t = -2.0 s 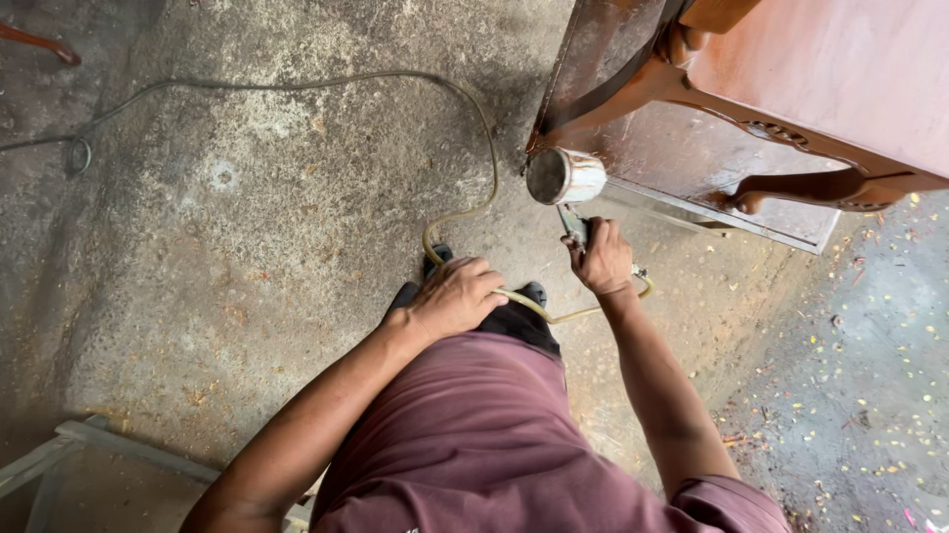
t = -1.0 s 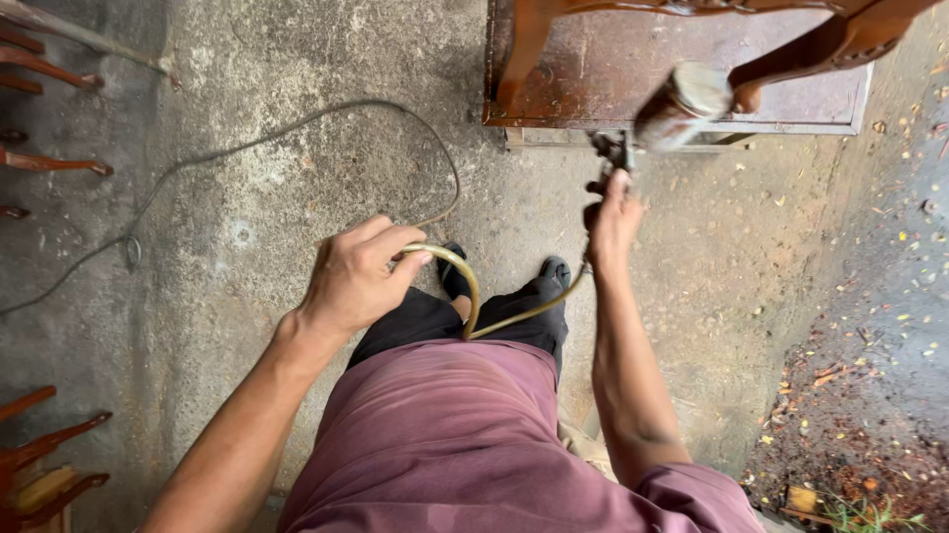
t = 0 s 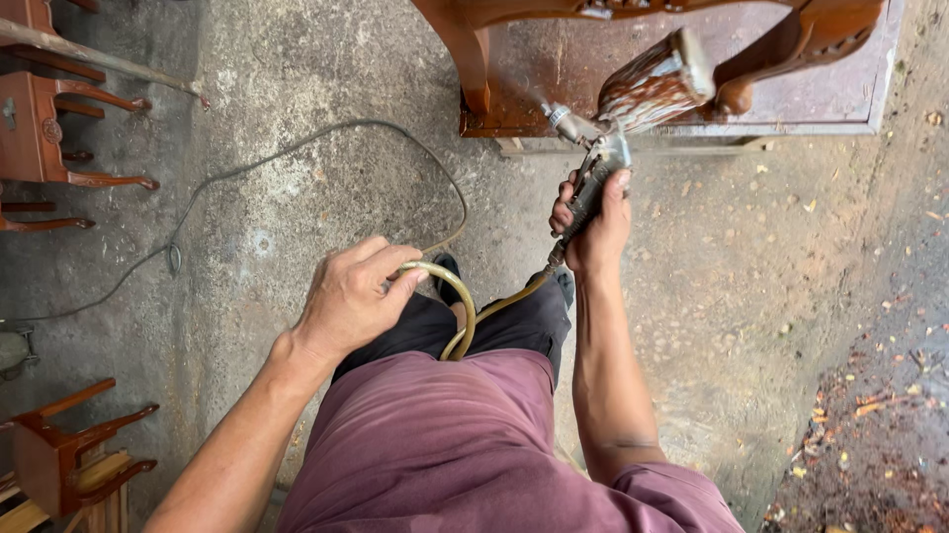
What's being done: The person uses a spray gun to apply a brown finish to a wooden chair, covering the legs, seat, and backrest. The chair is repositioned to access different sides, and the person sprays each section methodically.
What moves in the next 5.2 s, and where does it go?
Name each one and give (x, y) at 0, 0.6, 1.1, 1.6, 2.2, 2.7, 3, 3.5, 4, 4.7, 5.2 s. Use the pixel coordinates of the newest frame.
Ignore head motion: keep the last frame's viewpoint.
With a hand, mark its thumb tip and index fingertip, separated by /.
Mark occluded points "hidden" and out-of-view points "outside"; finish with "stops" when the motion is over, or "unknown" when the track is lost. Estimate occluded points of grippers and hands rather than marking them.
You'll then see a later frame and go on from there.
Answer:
metal spray gun with paint cup: (611, 133) (551, 59) (557, 69) (631, 80) (605, 135) (670, 190) (638, 148) (745, 195) (858, 235) (797, 149) outside
long yellowish air hose: (437, 271) (463, 263) (466, 256) (472, 257) (465, 278) (458, 272) (437, 265) (452, 252) (530, 260) (563, 211) (705, 113)
left hand: (424, 274)/(419, 254) (447, 272)/(440, 256) (451, 265)/(444, 251) (455, 262)/(449, 247) (448, 278)/(442, 269) (436, 274)/(441, 262) (410, 259)/(421, 250) (429, 249)/(435, 232) (508, 252)/(514, 235) (543, 208)/(548, 190) (683, 109)/(684, 95)
right hand: (631, 174)/(578, 179) (558, 64)/(551, 102) (565, 82)/(556, 114) (676, 36)/(615, 77) (594, 160)/(588, 177) (624, 205)/(665, 205) (602, 180)/(633, 191) (708, 209)/(684, 216) (816, 296)/(759, 252) (776, 162)/(739, 171) outside/(926, 51)

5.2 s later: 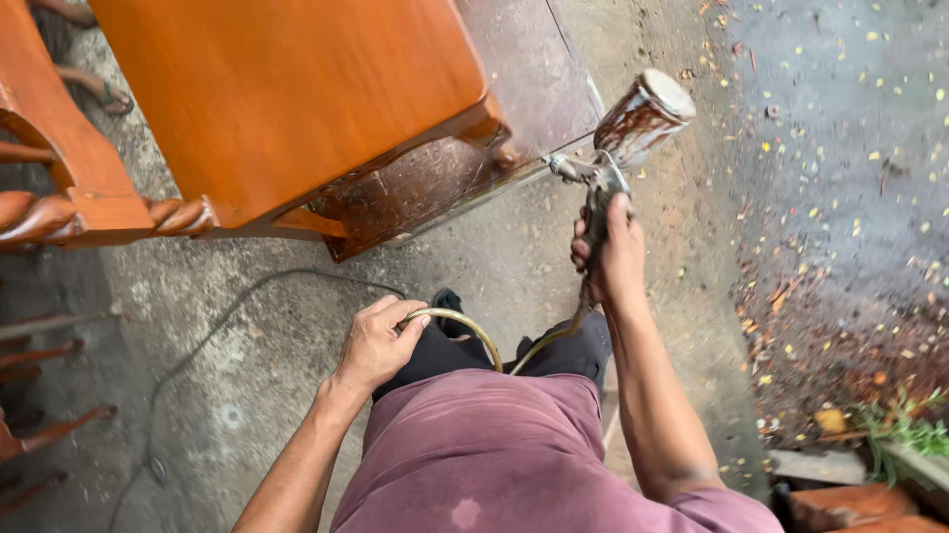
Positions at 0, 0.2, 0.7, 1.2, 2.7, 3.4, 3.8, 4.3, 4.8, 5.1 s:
metal spray gun with paint cup: (611, 160) (648, 119) (584, 109) (546, 88) (487, 56) (539, 79) outside outside outside (541, 15)
long yellowish air hose: (445, 314) (484, 291) (534, 286) (538, 254) (587, 187) (596, 216) (602, 213) (588, 165) (588, 153) (594, 152)
left hand: (426, 318)/(425, 304) (466, 294)/(464, 282) (518, 298)/(510, 288) (525, 269)/(517, 261) (588, 206)/(575, 201) (597, 230)/(584, 227) (602, 229)/(588, 227) (599, 191)/(582, 188) (594, 172)/(577, 173) (595, 169)/(578, 169)
right hand: (623, 196)/(588, 214) (684, 161)/(632, 181) (589, 119)/(583, 149) (550, 100)/(556, 129) (503, 40)/(522, 71) (558, 78)/(571, 106) (620, 16)/(609, 31) outside outside (625, 3)/(593, 29)

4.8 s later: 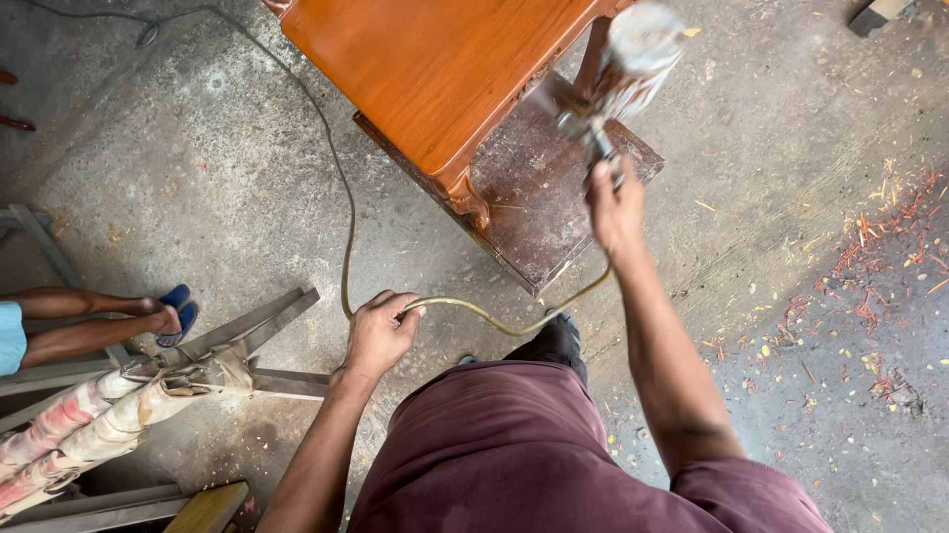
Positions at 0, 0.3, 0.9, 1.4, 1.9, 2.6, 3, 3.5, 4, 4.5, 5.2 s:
metal spray gun with paint cup: (605, 107) (516, 217) (688, 10) (627, 49) (482, 228) (599, 152) (604, 149) (631, 221) (572, 273) (592, 264) (602, 256)
long yellowish air hose: (439, 301) (442, 306) (447, 292) (442, 294) (437, 306) (514, 297) (519, 295) (459, 367) (404, 380) (422, 367) (431, 356)
glossy carved wooden chair: (437, 62) (437, 62) (437, 62) (437, 62) (437, 62) (437, 62) (437, 62) (437, 62) (438, 131) (421, 121) (423, 115)
left hand: (421, 310)/(418, 297) (425, 311)/(425, 298) (429, 305)/(425, 295) (424, 304)/(420, 293) (422, 309)/(418, 299) (501, 306)/(499, 298) (506, 305)/(503, 300) (392, 215)/(411, 209) (336, 132)/(399, 129) (331, 133)/(388, 140) (324, 138)/(381, 135)
right hand: (596, 166)/(596, 177) (534, 280)/(537, 269) (682, 49)/(678, 67) (622, 83)/(631, 103) (501, 296)/(522, 278) (593, 188)/(615, 167) (596, 181)/(616, 177) (622, 249)/(613, 246) (556, 308)/(557, 308) (575, 300)/(573, 302) (584, 288)/(583, 293)

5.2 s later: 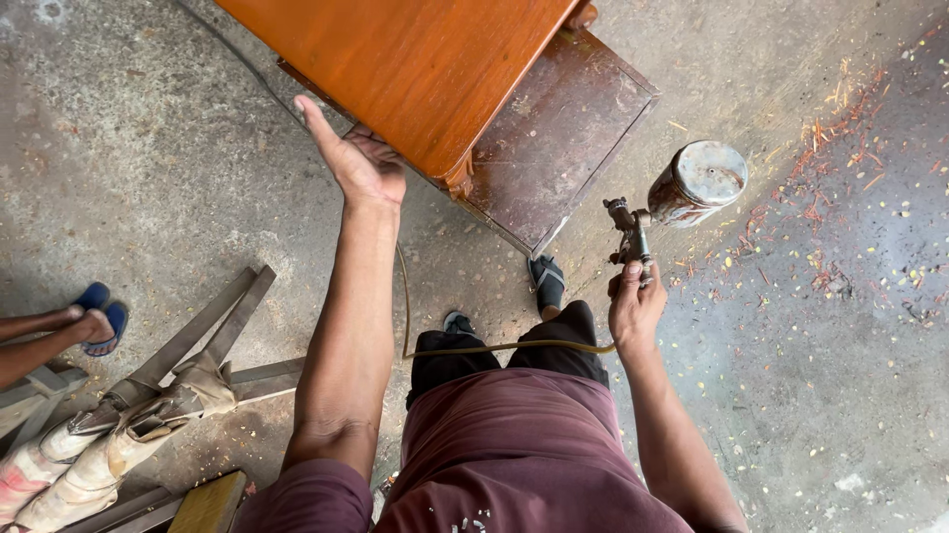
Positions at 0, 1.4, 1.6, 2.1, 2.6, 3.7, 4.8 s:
metal spray gun with paint cup: (645, 219) (673, 184) (701, 143) (732, 88) (675, 83) (791, 1) (585, 116)
long yellowish air hose: (467, 351) (500, 359) (556, 303) (496, 294) (535, 274) (528, 259) (549, 278)
left hand: (299, 108)/(362, 93) (341, 209)/(380, 194) (536, 273)/(532, 260) (484, 301)/(475, 297) (518, 280)/(514, 269) (514, 268)/(505, 262) (539, 287)/(531, 273)
right hand: (633, 258)/(622, 259) (670, 218)/(634, 224) (712, 170)/(663, 174) (723, 105)/(690, 118) (674, 107)/(655, 119) (820, 31)/(747, 59) (587, 150)/(604, 138)

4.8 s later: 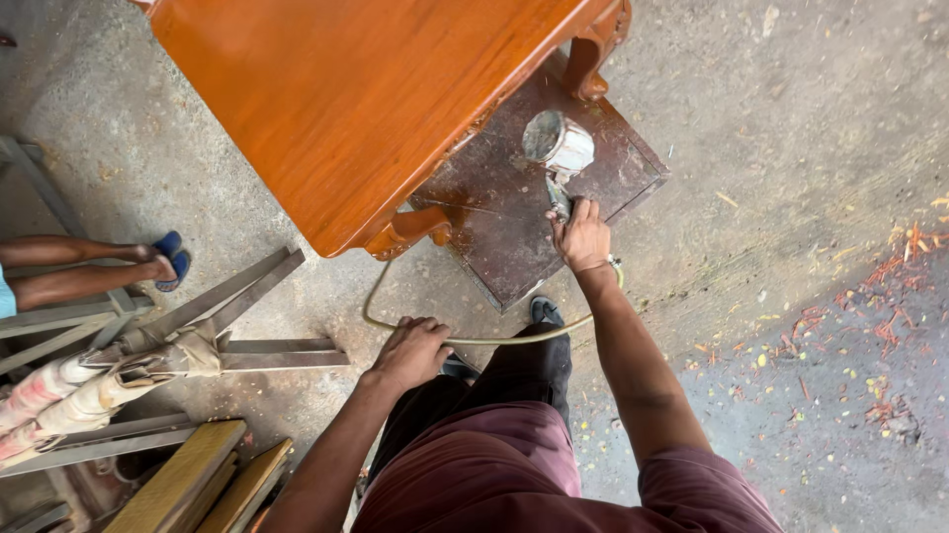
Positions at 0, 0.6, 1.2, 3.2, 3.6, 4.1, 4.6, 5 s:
metal spray gun with paint cup: (559, 173) (715, 81) (316, 372) hidden outside outside outside outside
long yellowish air hose: (466, 341) (384, 363) (289, 425) outside outside (81, 175) (45, 162) outside
left hand: (450, 348)/(450, 331) (364, 377)/(360, 368) (278, 429)/(277, 419) outside outside (73, 172)/(77, 171) (39, 153)/(39, 145) outside
right hand: (553, 211)/(579, 199) (693, 139)/(665, 155) (328, 451)/(372, 413) unknown

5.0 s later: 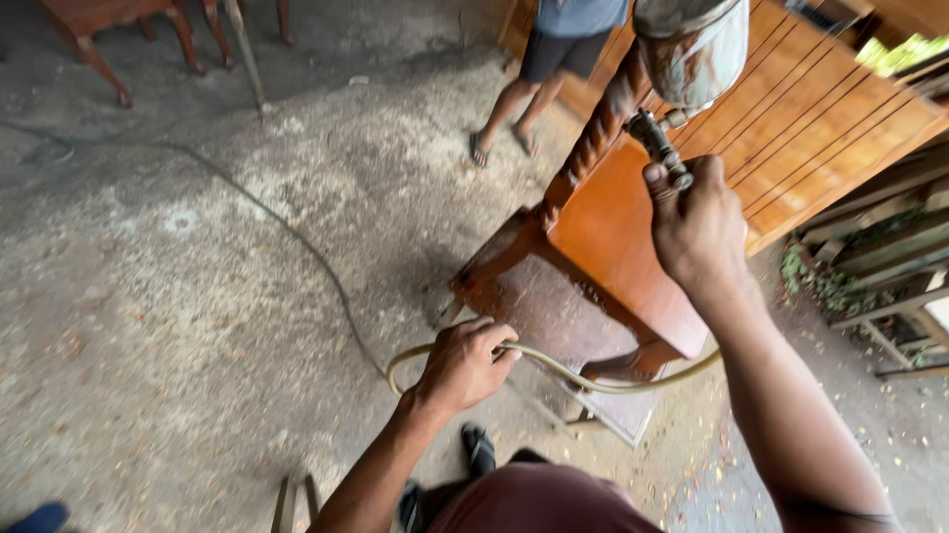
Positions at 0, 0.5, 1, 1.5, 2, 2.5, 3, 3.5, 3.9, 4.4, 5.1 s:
metal spray gun with paint cup: (670, 111) (689, 106) (707, 102) (725, 97) (755, 49) outside (752, 60) (697, 121) outside outside outside
long yellowish air hose: (531, 352) (576, 297) (584, 280) (579, 305) (603, 306) (618, 281) (615, 305) (610, 317) (651, 217) (719, 116) (729, 68)
left hand: (516, 351)/(510, 340) (555, 303)/(548, 290) (559, 290)/(552, 273) (558, 299)/(554, 286) (585, 305)/(577, 296) (600, 291)/(591, 282) (597, 306)/(591, 296) (600, 315)/(591, 298) (631, 217)/(625, 198) (697, 119)/(691, 106) (705, 69)/(695, 58)

